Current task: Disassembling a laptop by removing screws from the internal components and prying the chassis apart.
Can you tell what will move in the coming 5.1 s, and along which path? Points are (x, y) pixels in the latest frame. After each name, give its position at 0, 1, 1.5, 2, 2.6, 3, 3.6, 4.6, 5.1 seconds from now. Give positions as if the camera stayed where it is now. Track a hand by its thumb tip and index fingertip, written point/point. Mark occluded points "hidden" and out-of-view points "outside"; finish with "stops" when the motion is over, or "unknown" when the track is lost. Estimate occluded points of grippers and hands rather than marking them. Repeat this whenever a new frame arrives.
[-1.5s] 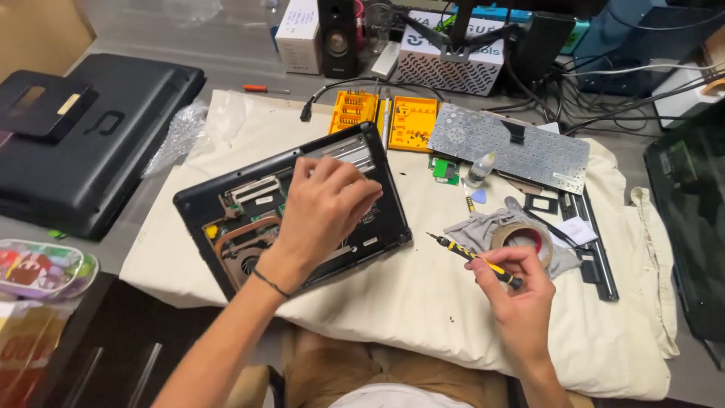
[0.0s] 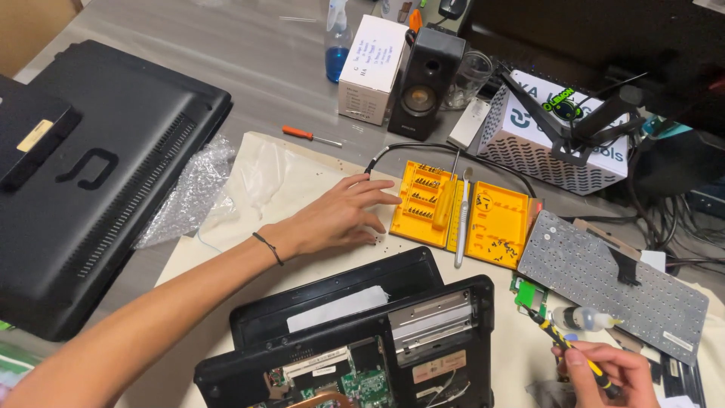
black laptop with exposed internals: (357, 365) (357, 365) (360, 346) (361, 337) (364, 339) (369, 351) (371, 343) stops
black and yellow screwdriver: (573, 354) (530, 395) (526, 405) stops
left hand: (376, 243)/(383, 237) outside outside outside outside outside outside outside outside
right hand: (570, 350)/(589, 356) outside/(532, 391) outside outside outside outside outside outside outside

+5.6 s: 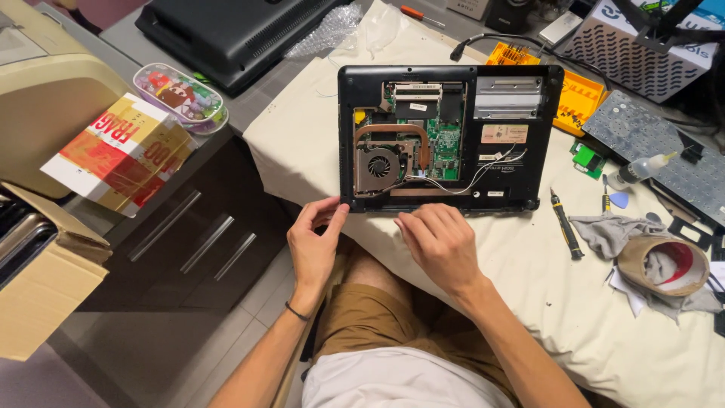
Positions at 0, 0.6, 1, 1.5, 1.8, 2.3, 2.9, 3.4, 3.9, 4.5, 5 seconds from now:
black and yellow screwdriver: (565, 224) (566, 227) (576, 241) (433, 243) (394, 224) (387, 222) (371, 216) (382, 211) (371, 203) (371, 199) (374, 217)
left hand: (347, 207)/(339, 198) (347, 211)/(340, 202) (351, 210)/(340, 198) (356, 203)/(350, 178) (365, 209)/(331, 170) (365, 209)/(339, 170) stops
right hand: (400, 220)/(401, 218) (561, 246)/(573, 230) (577, 238)/(586, 237) (434, 258)/(446, 245) (397, 234)/(399, 227) (385, 233)/(387, 226) (365, 231)/(370, 219) (389, 219)/(384, 223) (358, 216)/(372, 221) (361, 213)/(367, 205) (367, 220)/(359, 211)

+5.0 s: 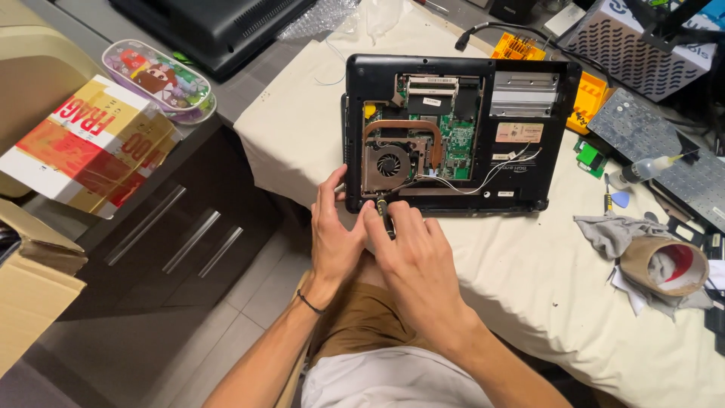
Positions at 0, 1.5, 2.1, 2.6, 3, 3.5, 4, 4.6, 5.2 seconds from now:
black and yellow screwdriver: (386, 219) (392, 203) (392, 201) (392, 204) (392, 204) (399, 208) (409, 214) (408, 216) (416, 216)
right hand: (381, 223)/(374, 213) (393, 219)/(389, 209) (392, 216)/(392, 202) (400, 221)/(394, 204) (391, 217)/(396, 207) (396, 220)/(401, 211) (406, 219)/(409, 216) (405, 221)/(408, 217) (412, 220)/(416, 218)

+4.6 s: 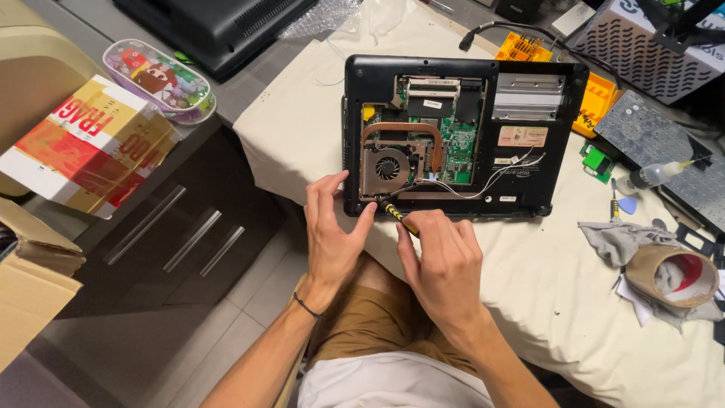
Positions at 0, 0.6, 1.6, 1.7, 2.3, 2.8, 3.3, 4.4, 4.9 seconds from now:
black laptop with exposed internals: (459, 137) (459, 137) (446, 146) (447, 143) (447, 146) (446, 145) (445, 146) (453, 143) (453, 143)
black and yellow screwdriver: (403, 220) (410, 220) (656, 206) (666, 195) (623, 119) (584, 159) (578, 164) (579, 175) (579, 175)
left hand: (375, 208)/(348, 173) (375, 207)/(350, 176) (371, 210)/(348, 176) (372, 210)/(348, 176) (372, 211)/(347, 175) (372, 210)/(347, 175) (371, 211)/(346, 175) (423, 363)/(407, 360) unknown
right hand: (402, 224)/(404, 221) (408, 224)/(412, 222) (652, 211)/(668, 216) (655, 200)/(670, 203) (619, 121)/(634, 117) (580, 167)/(595, 172) (579, 182)/(589, 187) (608, 283)/(586, 282) (608, 285)/(583, 282)

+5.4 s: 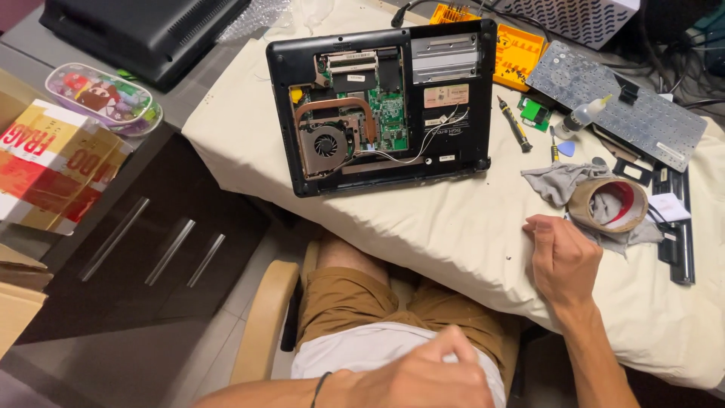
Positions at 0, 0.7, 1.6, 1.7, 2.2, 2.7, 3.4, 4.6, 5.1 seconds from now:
black laptop with exposed internals: (385, 110) (386, 115) (388, 113) (388, 113) (388, 113) (388, 112) (395, 116) (400, 126) (400, 125)
right hand: (547, 221)/(530, 226) (489, 172)/(497, 153) (476, 173)/(487, 154) (475, 173)/(488, 153) (474, 172)/(488, 153) (474, 172)/(486, 155) (488, 164)/(497, 148) (381, 211)/(379, 212) (386, 210)/(382, 213)

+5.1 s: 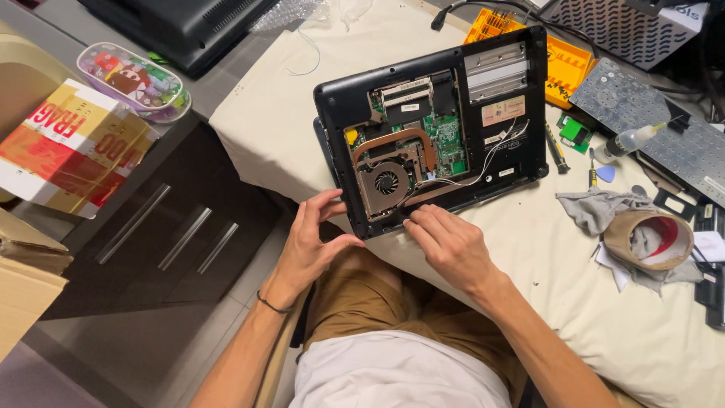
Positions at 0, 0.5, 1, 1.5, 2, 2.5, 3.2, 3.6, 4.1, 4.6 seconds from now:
black laptop with exposed internals: (437, 136) (438, 138) (439, 139) (441, 149) (436, 150) (432, 154) stops
blue triangular pry pick: (605, 173) (605, 173) (605, 173) (605, 173) (605, 173) (605, 173) (605, 173) (605, 173) (599, 174) (548, 171)
left hand: (362, 241)/(339, 189) (357, 219)/(335, 178) (365, 214)/(358, 199) (345, 154)/(336, 144) (347, 152)/(345, 148) (342, 151)/(338, 154) (340, 147)/(339, 151) (334, 169)/(338, 149) (356, 225)/(351, 201) (324, 180)/(315, 151)
right hand: (414, 222)/(409, 226) (400, 226)/(394, 227) (413, 234)/(404, 233) (450, 241)/(475, 206) (441, 216)/(485, 152) (440, 216)/(482, 151) (439, 217)/(482, 152) (496, 197)/(519, 165) (596, 182)/(600, 178) (551, 177)/(546, 170)

